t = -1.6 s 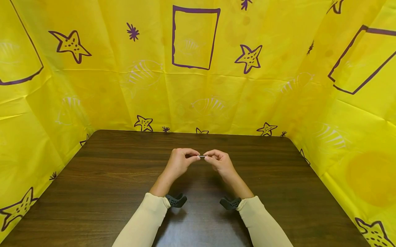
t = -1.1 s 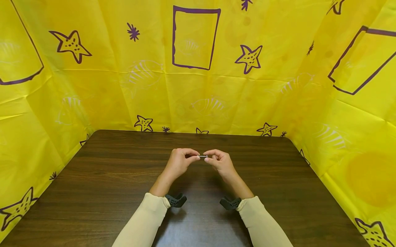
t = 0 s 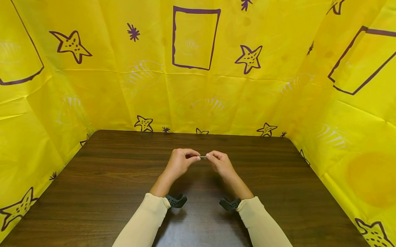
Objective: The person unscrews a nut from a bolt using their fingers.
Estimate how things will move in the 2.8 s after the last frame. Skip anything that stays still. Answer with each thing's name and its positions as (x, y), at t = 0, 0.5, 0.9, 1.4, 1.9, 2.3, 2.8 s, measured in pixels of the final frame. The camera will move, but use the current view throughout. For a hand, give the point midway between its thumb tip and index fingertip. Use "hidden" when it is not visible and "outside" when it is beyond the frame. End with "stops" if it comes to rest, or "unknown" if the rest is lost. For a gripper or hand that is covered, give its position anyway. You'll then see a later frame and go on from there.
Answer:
silver metal bolt: (202, 157) (201, 156) (200, 157) (199, 163) (197, 168) stops
small metal nut: (207, 157) (207, 156) (206, 157) (205, 163) (206, 168) (205, 170) (209, 169)
left hand: (198, 158) (197, 158) (196, 159) (194, 164) (192, 169) stops
right hand: (204, 159) (203, 158) (204, 158) (202, 165) (203, 170) (203, 171) (206, 170)

